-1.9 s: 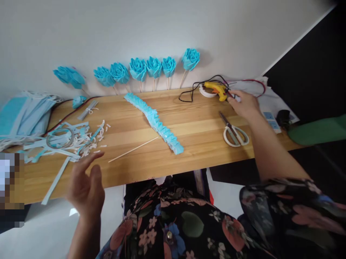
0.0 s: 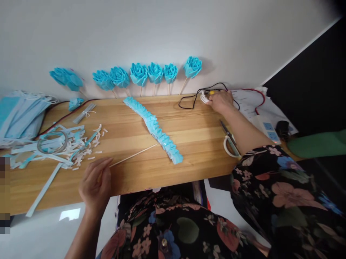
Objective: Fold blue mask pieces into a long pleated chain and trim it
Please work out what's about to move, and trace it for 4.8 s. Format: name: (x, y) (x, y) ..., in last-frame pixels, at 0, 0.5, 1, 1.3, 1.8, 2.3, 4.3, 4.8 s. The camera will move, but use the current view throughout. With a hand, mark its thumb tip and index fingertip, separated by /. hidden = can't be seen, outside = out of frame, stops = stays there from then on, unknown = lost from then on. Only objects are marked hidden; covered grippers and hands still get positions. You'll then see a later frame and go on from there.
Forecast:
yellow hot glue gun: (214, 94) (216, 96) (224, 101) stops
white-handled scissors: (229, 140) (229, 140) (230, 140) (223, 130) stops
right hand: (207, 103)/(211, 102) (215, 103)/(216, 101) (230, 145)/(231, 137) (222, 133)/(224, 128) (234, 119)/(234, 119) (237, 119)/(236, 114) unknown

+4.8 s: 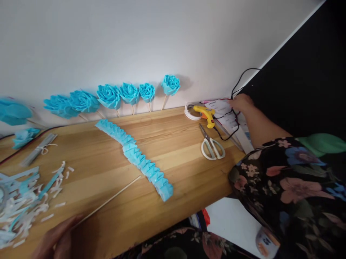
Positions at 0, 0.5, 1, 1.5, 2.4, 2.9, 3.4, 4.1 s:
blue pleated mask chain: (135, 155) (135, 155) (135, 155) (134, 154) (142, 158) (142, 159) stops

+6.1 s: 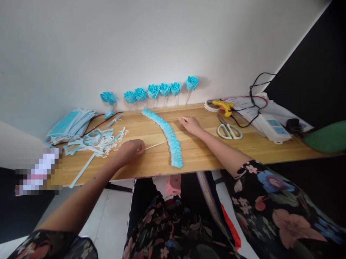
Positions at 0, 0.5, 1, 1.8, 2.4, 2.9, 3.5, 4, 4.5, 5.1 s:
thin wooden skewer: (147, 148) (153, 154) (154, 159) (139, 152) stops
left hand: (141, 149)/(141, 151) (145, 155)/(146, 158) (147, 161)/(149, 162) (161, 162)/(172, 157) (164, 161)/(172, 161) (164, 161)/(173, 161) (164, 161)/(173, 162) stops
right hand: (179, 119)/(180, 127) (186, 139)/(187, 147) (184, 168)/(178, 153) (180, 171)/(176, 146) (179, 171)/(175, 152) (185, 160)/(177, 153) (184, 159)/(176, 151) (186, 160)/(178, 152) (188, 166)/(183, 166) (175, 125)/(173, 128)

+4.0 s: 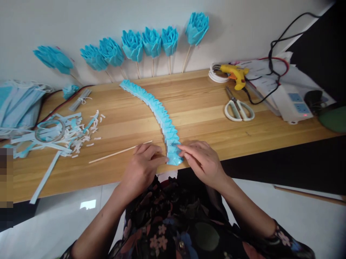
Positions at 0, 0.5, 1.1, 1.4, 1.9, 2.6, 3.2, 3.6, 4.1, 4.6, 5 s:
blue pleated mask chain: (162, 115) (162, 116) (162, 118) (162, 118) (163, 118) (166, 121) (167, 121) (166, 119) (162, 123) (165, 127) (166, 128)
left hand: (158, 158)/(169, 161) (158, 158)/(168, 160) (156, 159)/(168, 161) (139, 149)/(151, 152) unknown
right hand: (187, 155)/(176, 147) (189, 163)/(183, 165) (170, 106)/(167, 110) (160, 95)/(157, 98) (155, 97)/(155, 99) (154, 83)/(149, 69) (154, 79)/(152, 84) (155, 75)/(144, 80) (139, 84)/(135, 83) (137, 90)/(139, 96) (137, 86)/(141, 98)

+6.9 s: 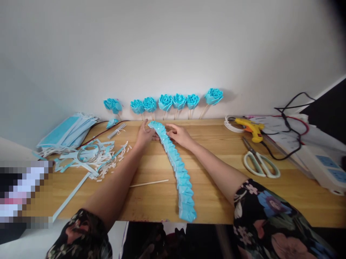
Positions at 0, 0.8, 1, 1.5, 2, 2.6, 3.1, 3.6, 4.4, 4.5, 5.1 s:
left hand: (157, 130)/(146, 120) (158, 131)/(151, 122) (160, 132)/(153, 122) (160, 134)/(155, 122) (160, 133)/(154, 123) (159, 133)/(155, 122) (161, 134)/(156, 123) (162, 134)/(158, 124) stops

